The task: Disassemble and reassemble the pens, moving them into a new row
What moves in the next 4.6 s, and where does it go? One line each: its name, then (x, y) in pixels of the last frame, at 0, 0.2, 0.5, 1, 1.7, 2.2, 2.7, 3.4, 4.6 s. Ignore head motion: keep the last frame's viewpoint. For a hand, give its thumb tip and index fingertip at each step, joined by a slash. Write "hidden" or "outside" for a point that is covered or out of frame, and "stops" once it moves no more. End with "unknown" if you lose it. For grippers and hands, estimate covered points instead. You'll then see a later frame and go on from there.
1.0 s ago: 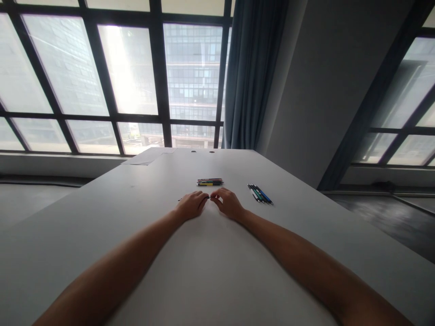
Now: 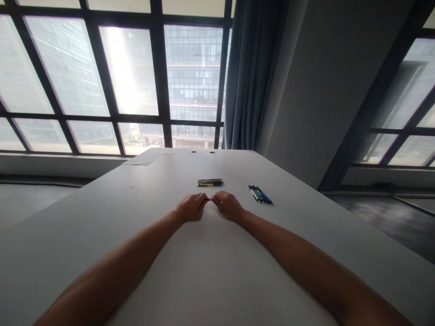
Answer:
white pen with black grip: (204, 200) (204, 200) (204, 201) (204, 201) (205, 200) (207, 195) (214, 196) (227, 195) (227, 196)
right hand: (211, 198)/(211, 201) (210, 199)/(212, 200) (212, 199)/(212, 202) (210, 201)/(211, 200) (210, 201)/(211, 202) (218, 192)/(217, 195) (212, 200)/(203, 193) (211, 203)/(220, 201) (218, 192)/(223, 195)

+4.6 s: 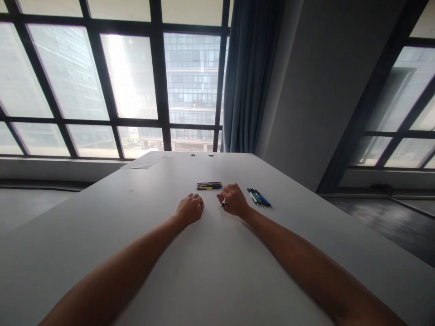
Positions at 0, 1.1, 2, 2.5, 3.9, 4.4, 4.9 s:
white pen with black grip: (226, 199) (234, 193) (214, 201) (214, 202) (267, 195) (266, 196) (264, 198)
left hand: (203, 204)/(203, 206) (204, 204)/(204, 206) (216, 219)/(220, 206) (217, 221)/(220, 209) (208, 209)/(211, 211) stops
right hand: (218, 195)/(222, 199) (222, 201)/(224, 201) (219, 197)/(217, 186) (220, 197)/(214, 185) (263, 192)/(265, 193) (243, 185)/(242, 183) (218, 188)/(217, 188)

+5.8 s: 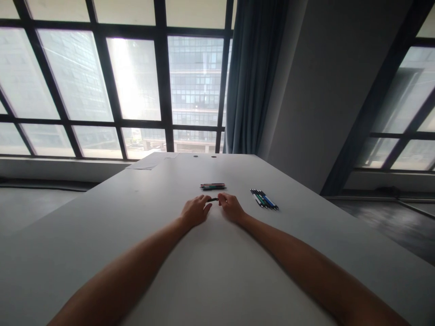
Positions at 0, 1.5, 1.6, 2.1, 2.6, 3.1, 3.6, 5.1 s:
right hand: (218, 194)/(217, 202) (217, 200)/(220, 208) stops

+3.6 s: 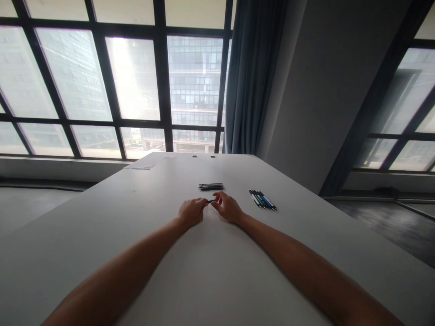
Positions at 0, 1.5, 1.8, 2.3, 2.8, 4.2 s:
yellow pen with black grip: (203, 203) (203, 203) (202, 204) (202, 205) (202, 203) (188, 206)
small pen tip cone: hidden (215, 200) (219, 197) (232, 196) hidden hidden
right hand: (213, 202)/(213, 198) (216, 203)/(212, 201) (221, 200)/(217, 198) (232, 196)/(231, 196) (229, 195)/(224, 190) (217, 202)/(215, 203)

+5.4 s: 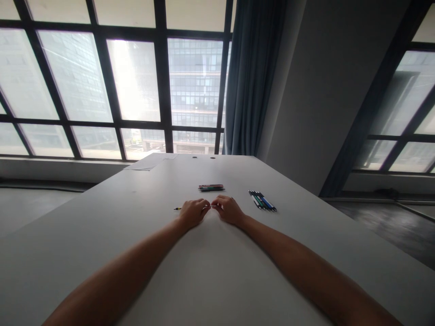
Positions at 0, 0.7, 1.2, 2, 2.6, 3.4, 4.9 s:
right hand: (213, 206)/(211, 206) (215, 205)/(212, 205) (213, 206)/(211, 207) (215, 205)/(213, 207) (234, 190)/(234, 190) (230, 199)/(232, 201) (220, 200)/(219, 202)

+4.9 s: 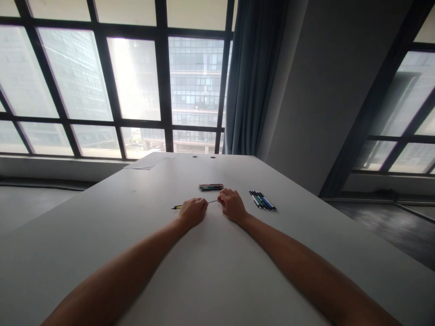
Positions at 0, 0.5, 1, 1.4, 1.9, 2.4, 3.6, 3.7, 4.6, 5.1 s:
yellow pen with black grip: (186, 206) (186, 206) (185, 206) (195, 203) (209, 200) (207, 200) (210, 201) (212, 202) (202, 207) (200, 204)
thin pen refill: (215, 201) (229, 195) (225, 200) hidden hidden hidden (224, 200) (224, 200) (225, 200) (218, 198)
left hand: (208, 204)/(206, 207) (205, 203)/(203, 206) (205, 203)/(205, 206) (202, 207)/(211, 191) (206, 204)/(210, 199) (206, 204)/(209, 195) (203, 204)/(201, 206) (204, 204)/(201, 206) (207, 206)/(207, 207) (207, 203)/(207, 201)
right hand: (220, 199)/(219, 201) (230, 196)/(231, 198) (229, 201)/(229, 202) (214, 204)/(213, 199) (221, 197)/(220, 196) (220, 200)/(219, 199) (211, 210)/(217, 213) (214, 204)/(218, 205) (228, 200)/(230, 202) (225, 198)/(224, 199)

